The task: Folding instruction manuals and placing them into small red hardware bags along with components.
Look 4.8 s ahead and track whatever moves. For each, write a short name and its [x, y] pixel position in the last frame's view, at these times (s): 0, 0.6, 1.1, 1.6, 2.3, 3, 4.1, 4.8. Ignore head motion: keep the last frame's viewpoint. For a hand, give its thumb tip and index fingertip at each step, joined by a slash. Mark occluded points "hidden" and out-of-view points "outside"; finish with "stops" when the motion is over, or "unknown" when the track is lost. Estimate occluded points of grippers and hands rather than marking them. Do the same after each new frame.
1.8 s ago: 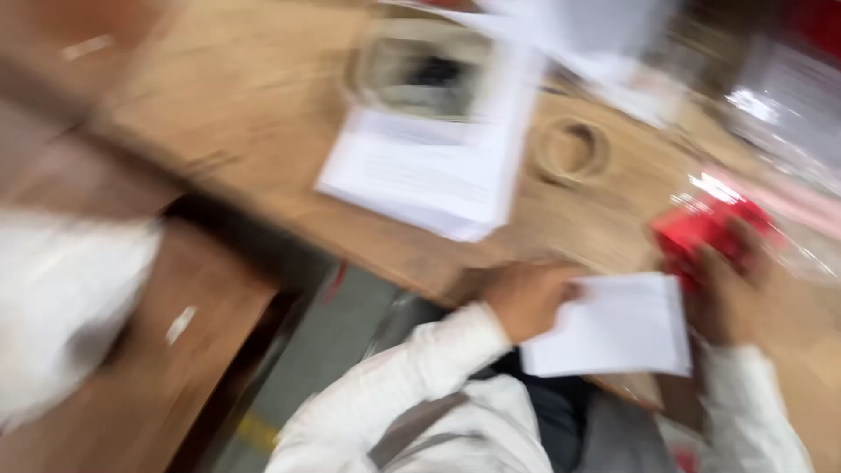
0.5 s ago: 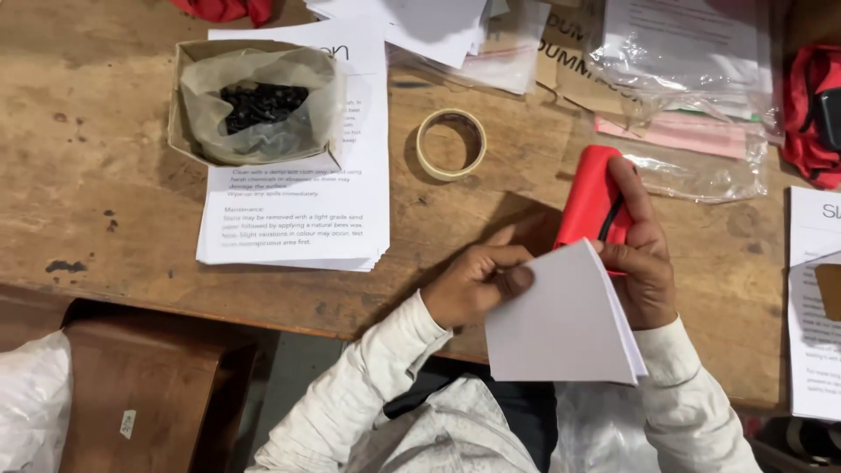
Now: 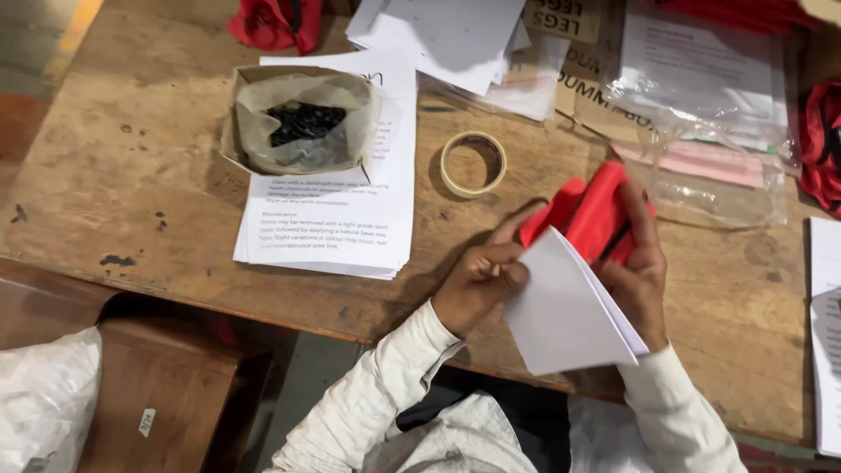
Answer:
red hardware bag: [587, 214] [653, 284] [671, 315] [626, 270] [603, 211] [616, 226] [605, 218] [639, 281]
folded white instruction manual: [568, 309] [565, 373] [596, 340] [577, 237] [582, 356] [622, 335] [602, 347] [599, 361]
left hand: [533, 278]/[549, 266] [530, 327]/[532, 335] [575, 321]/[582, 327] [544, 222]/[555, 228] [585, 317]/[576, 311] [615, 304]/[631, 288] [604, 319]/[617, 288] [580, 316]/[581, 318]
right hand: [587, 268]/[622, 183] [641, 314]/[687, 256] [644, 357]/[703, 287] [631, 303]/[674, 264] [635, 261]/[661, 245] [652, 264]/[656, 235] [654, 289]/[657, 269] [651, 304]/[649, 297]

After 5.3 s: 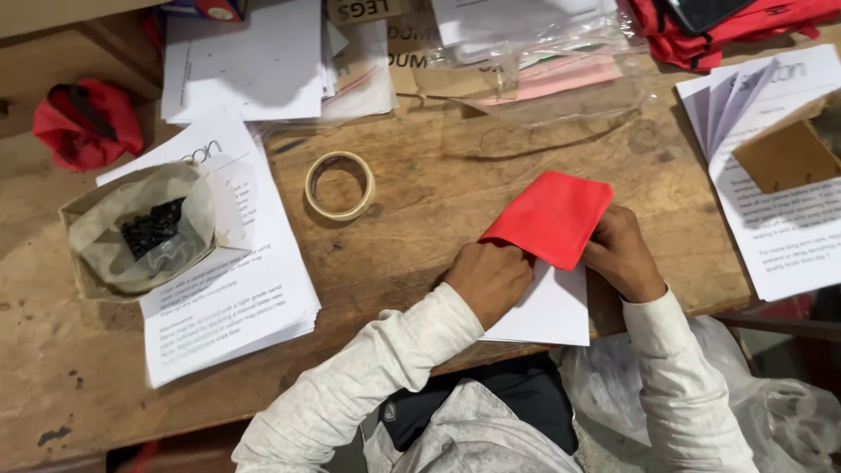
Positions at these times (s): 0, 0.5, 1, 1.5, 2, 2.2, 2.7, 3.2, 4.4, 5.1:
red hardware bag: [552, 217] [556, 218] [548, 215] [544, 227] [495, 207] [472, 219] [465, 189] [486, 188] [448, 184] [476, 195]
folded white instruction manual: [545, 309] [546, 308] [549, 311] [511, 345] [519, 343] [517, 341] [512, 281] [521, 250] [528, 208] [591, 168]
left hand: [517, 277]/[511, 282] [522, 275]/[513, 277] [522, 278]/[511, 279] [498, 316]/[491, 298] [506, 310]/[503, 295] [505, 306]/[497, 298] [480, 249]/[455, 181] [475, 220]/[433, 176] [492, 203]/[475, 215] [536, 246]/[523, 233]
right hand: [565, 240]/[564, 221] [577, 241]/[569, 226] [569, 232]/[560, 221] [559, 233]/[557, 212] [525, 169]/[492, 164] [513, 162]/[463, 167] [550, 182]/[500, 189] [599, 196]/[555, 203] [540, 257]/[538, 215] [590, 201]/[575, 195]

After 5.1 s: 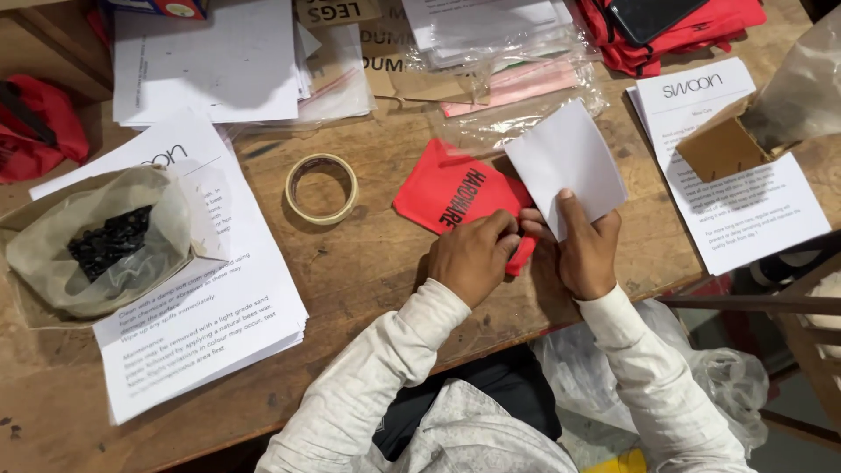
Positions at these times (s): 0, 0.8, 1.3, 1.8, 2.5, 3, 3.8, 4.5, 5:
red hardware bag: [460, 194] [476, 193] [477, 195] [512, 174] [568, 188] [572, 191] [489, 167] [473, 158] [504, 168]
folded white instruction manual: [565, 164] [575, 256] [567, 266] [551, 275] [590, 267] [601, 259] [542, 240] [526, 230] [547, 223]
left hand: [520, 240]/[507, 229] [526, 254]/[510, 242] [535, 229]/[519, 221] [549, 217]/[555, 199] [539, 240]/[534, 226] [534, 248]/[523, 204] [522, 232]/[500, 180] [493, 209]/[497, 172] [511, 247]/[524, 219]
right hand: [567, 195]/[551, 191] [583, 284]/[592, 249] [560, 295]/[544, 290] [553, 300]/[537, 291] [573, 273]/[560, 265] [575, 259]/[564, 256] [541, 274]/[527, 269] [523, 257]/[512, 261] [518, 241]/[516, 250]

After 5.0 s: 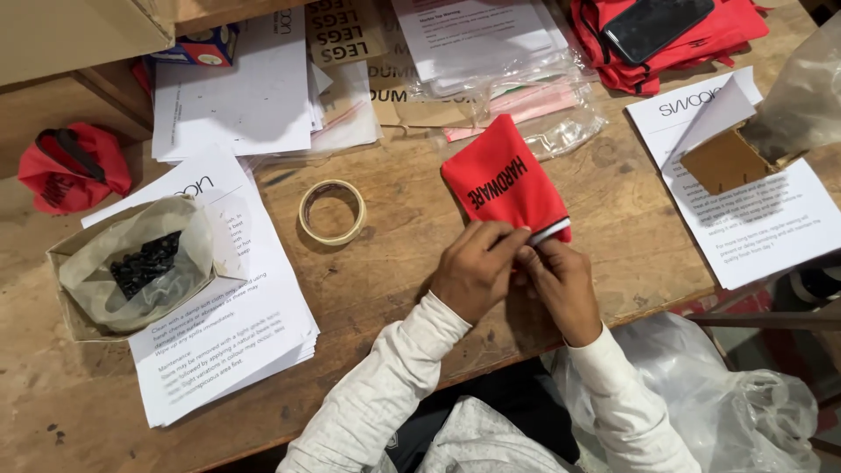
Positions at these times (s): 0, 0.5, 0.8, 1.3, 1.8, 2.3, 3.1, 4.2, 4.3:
red hardware bag: [503, 181] [499, 197] [510, 203] [767, 8] [735, 29] [732, 26] [736, 3] hidden hidden
black smartphone: [657, 22] [657, 22] [657, 22] [657, 22] outside outside outside hidden hidden
left hand: [511, 255]/[521, 228] [528, 259]/[533, 232] [516, 268]/[531, 260] [633, 104]/[646, 74] [656, 52]/outside [635, 0]/[615, 7] outside unknown
right hand: [522, 251]/[521, 259] [534, 255]/[538, 241] [550, 210]/[578, 176] [778, 22]/[805, 12] [752, 36]/[797, 27] [748, 34]/[795, 27] [689, 17]/[674, 31] unknown

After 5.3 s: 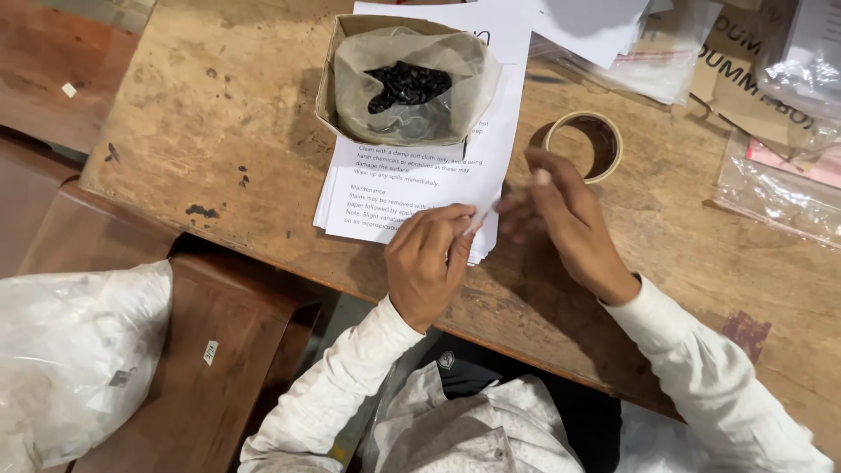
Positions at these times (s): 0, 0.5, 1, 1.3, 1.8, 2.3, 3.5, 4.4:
printed Swoon wood care sheet: [418, 168] [418, 168] [468, 219] [506, 255] [793, 325] outside outside outside
plastic-lined box of black components: [407, 84] [407, 84] [408, 77] [406, 87] [379, 82] stops
left hand: [469, 224]/[460, 225] [461, 181]/[445, 136] [421, 149]/[409, 138] [423, 161]/[410, 147] [648, 313]/[686, 277] [708, 360]/[787, 337] outside outside
right hand: [533, 183]/[522, 158] [486, 140]/[486, 99] [509, 152]/[499, 150] [547, 170]/[529, 170] [749, 297]/[737, 249] outside outside outside

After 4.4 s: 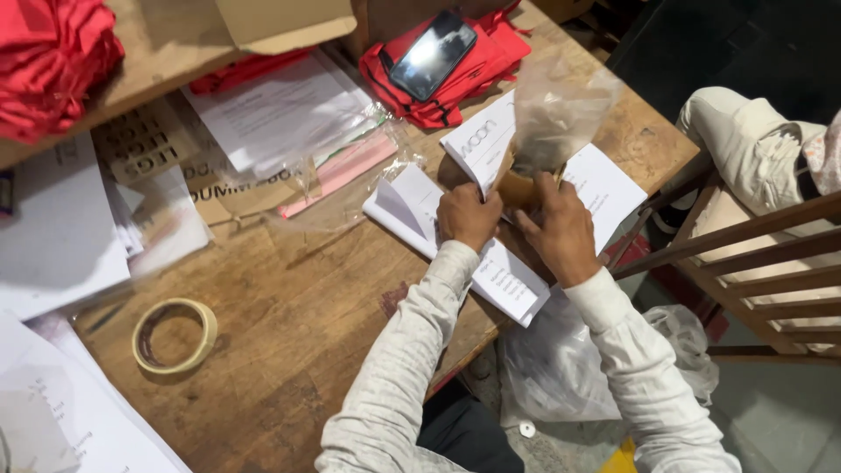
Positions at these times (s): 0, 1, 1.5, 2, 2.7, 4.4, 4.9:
printed Swoon wood care sheet: [453, 247] [386, 256] [367, 291] [373, 315] [357, 307] hidden [253, 313]
printed Swoon metal care sheet: [506, 158] [475, 194] [467, 229] [491, 258] [481, 288] hidden [397, 261]
small brown cardboard box with protruding plastic bag: [532, 181] hidden hidden [512, 165] [512, 165] hidden hidden
left hand: [495, 188]/[491, 205] [470, 241]/[456, 232] [427, 256]/[412, 264] [407, 289]/[393, 288] [304, 278]/[302, 263] outside [232, 280]/[209, 262]

